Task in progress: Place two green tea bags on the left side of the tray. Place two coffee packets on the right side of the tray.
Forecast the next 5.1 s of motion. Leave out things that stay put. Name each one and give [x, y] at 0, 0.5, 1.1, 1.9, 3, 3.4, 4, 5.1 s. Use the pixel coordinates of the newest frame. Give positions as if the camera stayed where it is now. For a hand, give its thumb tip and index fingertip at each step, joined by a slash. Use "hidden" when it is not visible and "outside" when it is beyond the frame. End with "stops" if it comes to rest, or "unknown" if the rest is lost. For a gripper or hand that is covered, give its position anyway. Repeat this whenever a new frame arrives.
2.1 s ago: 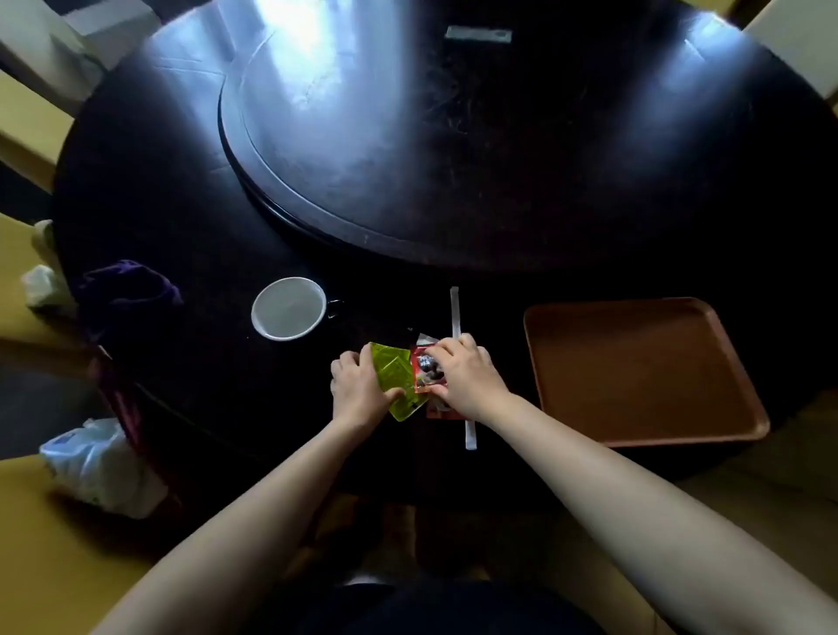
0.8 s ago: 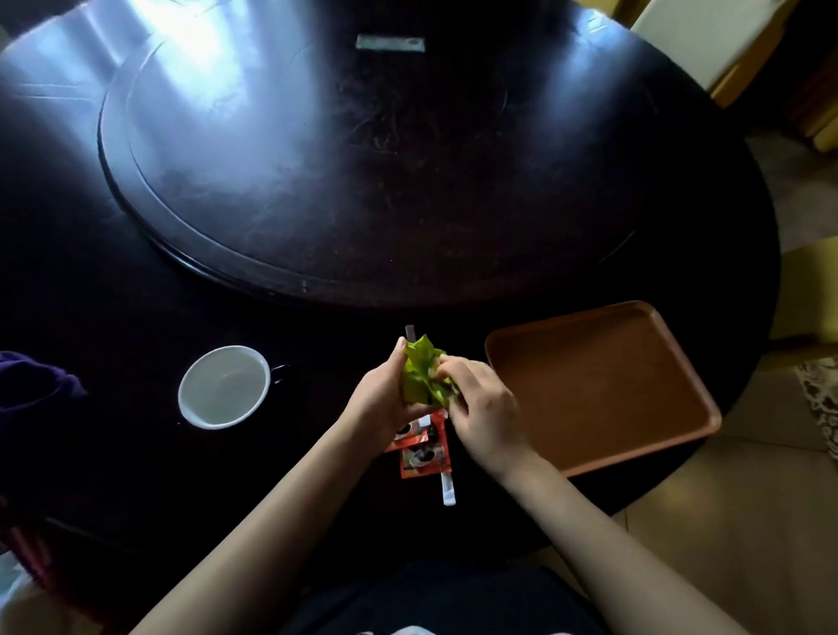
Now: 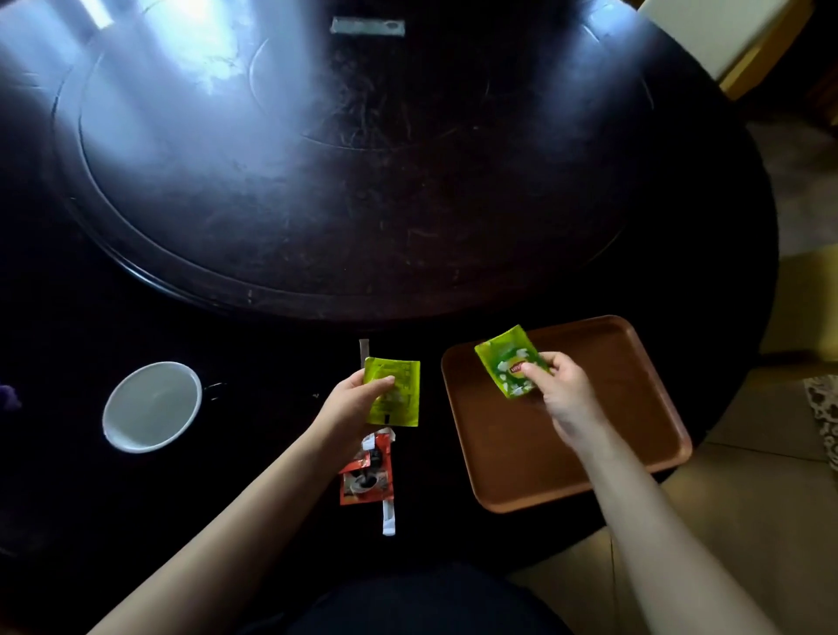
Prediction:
green Lipton tea bag: [511, 361] [486, 382] [474, 375] [466, 373] stops
green Lipton tea bag: [392, 391] [392, 402] [418, 406] [513, 418] [518, 377] [513, 375] stops
red Nescafe coffee packet: [367, 482] [367, 482] [367, 482] [367, 482] [367, 482] [367, 482] [367, 482] [381, 464]
red Nescafe coffee packet: [365, 453] [365, 453] [365, 453] [365, 453] [365, 453] [365, 453] [365, 453] [325, 433]
left hand: [394, 380]/[401, 375] [390, 398]/[398, 386] [419, 402]/[425, 390] [499, 418]/[496, 403] [438, 409]/[436, 390] [440, 408]/[433, 385] [441, 409]/[431, 384] [340, 430]/[314, 409]
right hand: [518, 366]/[521, 359] [483, 364]/[476, 334] [469, 393]/[468, 364] [534, 404]/[523, 398] [536, 376]/[543, 370] [533, 372]/[542, 368] [508, 384]/[518, 363] [386, 456]/[396, 441]

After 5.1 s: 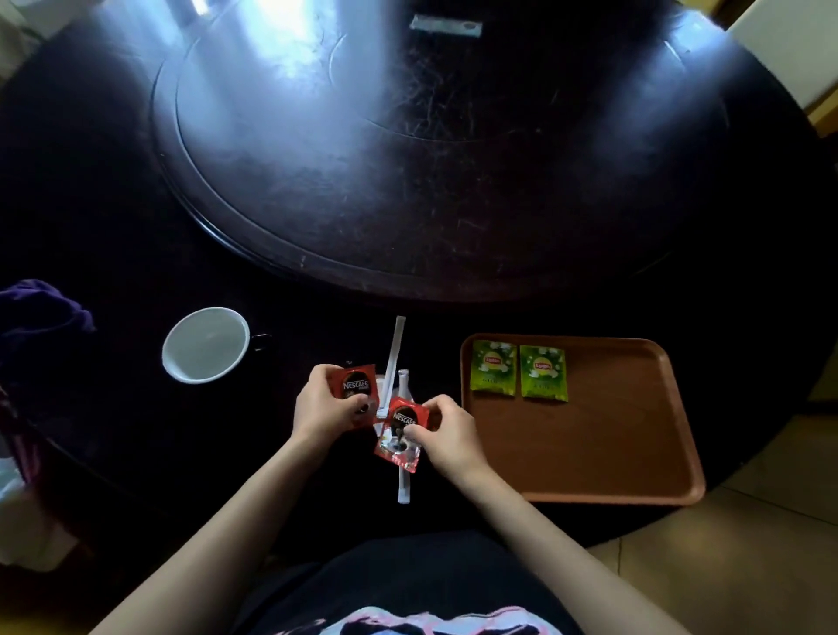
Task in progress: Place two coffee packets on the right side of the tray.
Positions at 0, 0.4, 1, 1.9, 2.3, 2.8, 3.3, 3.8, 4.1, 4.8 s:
red Nescafe coffee packet: [402, 433] [568, 389] [601, 375] [591, 376] stops
red Nescafe coffee packet: [355, 394] [409, 373] [492, 376] [515, 391] [521, 394] [589, 395] [658, 381] [644, 377] stops
left hand: [368, 396]/[346, 373] [408, 377]/[418, 371] [495, 383]/[494, 371] [518, 395]/[514, 382] [524, 398]/[519, 384] [590, 401]/[591, 386] [563, 405]/[567, 394] [556, 410]/[558, 381] [555, 411]/[557, 378] [394, 421]/[375, 383]
right hand: [407, 428]/[418, 416] [579, 385]/[577, 383] [610, 368]/[620, 362] [605, 368]/[621, 358] [611, 360]/[627, 355] [598, 402]/[599, 402] [672, 389]/[669, 391] [632, 390]/[642, 367] [634, 390]/[640, 366] [443, 410]/[447, 401]

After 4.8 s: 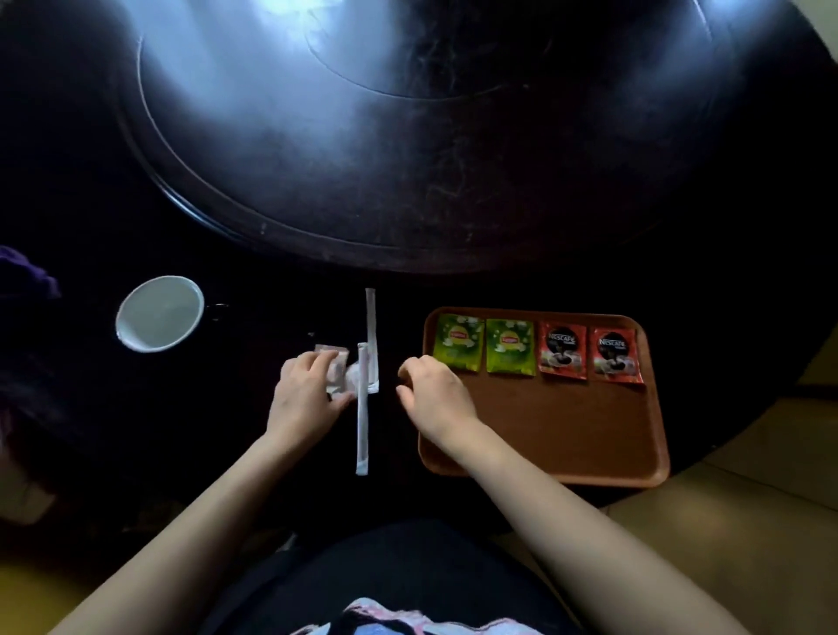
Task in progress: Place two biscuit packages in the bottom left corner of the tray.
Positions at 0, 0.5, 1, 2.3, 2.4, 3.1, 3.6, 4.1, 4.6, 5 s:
brown and white biscuit package: [331, 368] [331, 363] [324, 361] [415, 392] [461, 392] [443, 433] [448, 438] stops
brown and white biscuit package: [354, 380] [354, 376] [312, 377] [363, 393] [367, 382] [384, 375] [430, 396] [461, 394] [477, 413] [492, 419]
white paper-wrapped straw: [363, 408] [380, 399] [380, 408] stops
left hand: [352, 394]/[335, 356] [325, 416]/[325, 394] [327, 357]/[335, 364] [380, 360]/[382, 377] [372, 361]/[380, 363] [376, 377]/[382, 361] [424, 402]/[429, 387] [452, 402]/[451, 392] [461, 399]/[466, 396] [489, 409]/[490, 397]
right hand: [399, 384]/[405, 375] [372, 382]/[384, 364] [363, 379]/[380, 356] [426, 392]/[428, 383] [468, 393]/[471, 389] [456, 428]/[467, 435] [431, 388]/[433, 386] [467, 394]/[472, 377] [472, 425]/[478, 401] [489, 398]/[490, 405]

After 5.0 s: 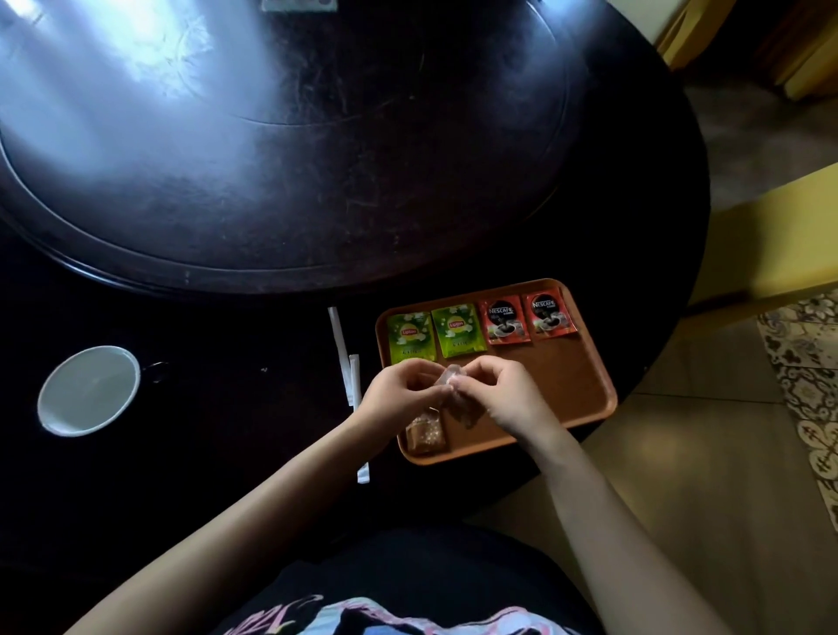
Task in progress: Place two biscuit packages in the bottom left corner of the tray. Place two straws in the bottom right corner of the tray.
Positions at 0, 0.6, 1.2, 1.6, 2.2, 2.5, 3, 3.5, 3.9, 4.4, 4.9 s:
brown and white biscuit package: [458, 394] [479, 415] [468, 417] stops
white paper-wrapped straw: [343, 359] [343, 359] [343, 359] [343, 359] [341, 355] [335, 348] [483, 344] [554, 328] [533, 371] [527, 375] [546, 377]
white paper-wrapped straw: [359, 416] [359, 416] [355, 419] [351, 416] [344, 380] [329, 364] [446, 380] [416, 378] [407, 393] [420, 401] [494, 391]
left hand: [454, 387]/[452, 376] [368, 391]/[349, 370] [350, 395]/[347, 380] [350, 395]/[344, 386] [349, 366]/[332, 347] [334, 358]/[337, 368] [468, 363]/[481, 382] [446, 352]/[459, 360] [427, 365]/[443, 369] [434, 375]/[453, 377] [533, 377]/[538, 378]
right hand: [451, 377]/[453, 383] [482, 405]/[483, 400] [476, 405]/[484, 406] [476, 404]/[487, 399] [475, 409]/[486, 393] [478, 404]/[486, 391] [509, 318]/[501, 322] [601, 321]/[597, 321] [576, 360]/[575, 358] [568, 364]/[571, 357] [537, 349]/[532, 349]

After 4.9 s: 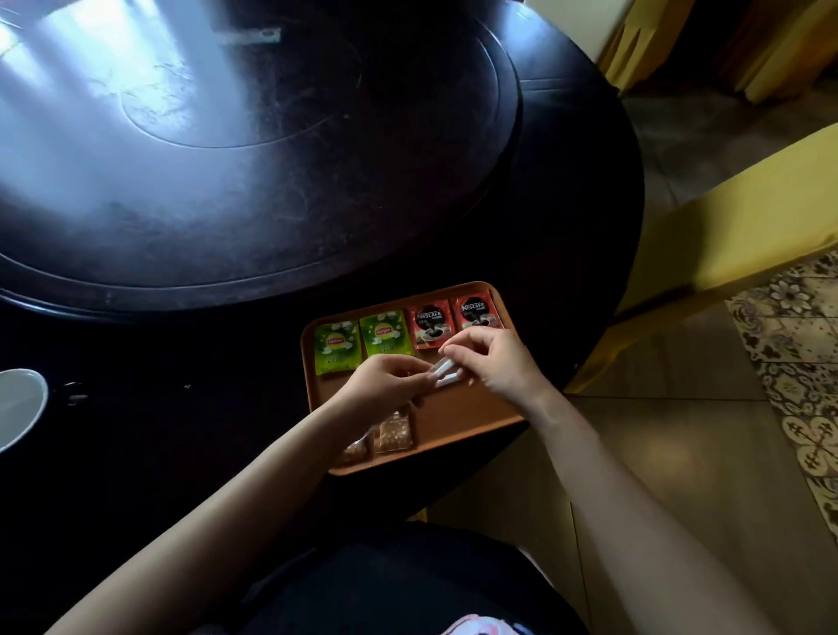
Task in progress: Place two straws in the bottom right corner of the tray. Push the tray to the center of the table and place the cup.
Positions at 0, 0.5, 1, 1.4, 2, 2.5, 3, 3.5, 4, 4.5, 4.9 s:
green Lipton tea bag: [337, 347] [337, 347] [337, 347] [337, 347] [337, 347] [337, 347] [326, 325] [242, 239] [204, 191] [212, 195] [212, 195]
green Lipton tea bag: [386, 336] [386, 336] [386, 336] [386, 336] [386, 336] [386, 336] [381, 318] [297, 230] [250, 184] [255, 190] [255, 190]
red Nescafe coffee packet: [431, 323] [431, 323] [431, 323] [431, 323] [431, 323] [431, 323] [435, 307] [350, 221] [298, 178] [301, 185] [301, 185]
red Nescafe coffee packet: [477, 314] [477, 314] [477, 314] [477, 314] [477, 314] [477, 314] [487, 300] [402, 214] [344, 172] [343, 181] [343, 181]
brown and white biscuit package: [352, 449] [352, 449] [352, 449] [352, 449] [352, 449] [352, 449] [327, 424] [237, 325] [192, 259] stops
brown and white biscuit package: [392, 432] [392, 432] [392, 432] [392, 432] [392, 432] [392, 432] [379, 418] [288, 318] [235, 255] stops
white paper-wrapped straw: [453, 378] [453, 378] [453, 378] [453, 378] [453, 378] [453, 378] [461, 372] [371, 275] [314, 224] stops
white paper-wrapped straw: [397, 393] [422, 385] [476, 415] [477, 411] [477, 411] [477, 411] [479, 406] [389, 306] [326, 251] [318, 247] [318, 247]
brown rectangular tray: [420, 376] [420, 376] [420, 376] [420, 376] [420, 376] [425, 375] [420, 362] [330, 267] [280, 216] stops
left hand: [438, 377]/[442, 377] [435, 382]/[438, 383] [401, 426]/[400, 405] [398, 429]/[397, 403] [321, 396]/[304, 376] [315, 394]/[313, 388] [296, 377]/[294, 364] [206, 285]/[209, 274] [175, 232]/[177, 218] [176, 227]/[187, 219] [138, 236]/[132, 210]
right hand: [444, 349]/[441, 349] [488, 367]/[481, 366] [501, 396]/[498, 400] [493, 379]/[489, 370] [504, 353]/[505, 335] [524, 357]/[526, 350] [533, 349]/[534, 338] [441, 258]/[441, 245] [374, 209]/[372, 199] [373, 212]/[375, 208] [343, 192]/[352, 186]

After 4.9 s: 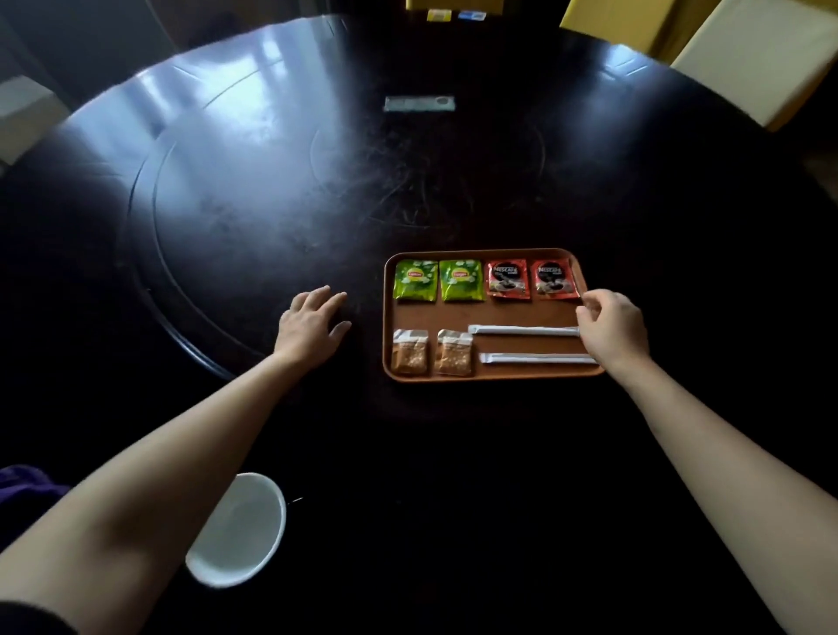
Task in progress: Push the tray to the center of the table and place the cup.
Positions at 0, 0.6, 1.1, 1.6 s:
cup with white interior: [236, 530] [227, 530] [241, 487] [302, 312]
left hand: [347, 321]/[339, 291] [282, 345]/[280, 308] [282, 347]/[280, 309] [270, 349]/[261, 311]
right hand: [584, 307]/[586, 297] [293, 516]/[289, 490] [313, 483]/[309, 464] [361, 326]/[359, 313]

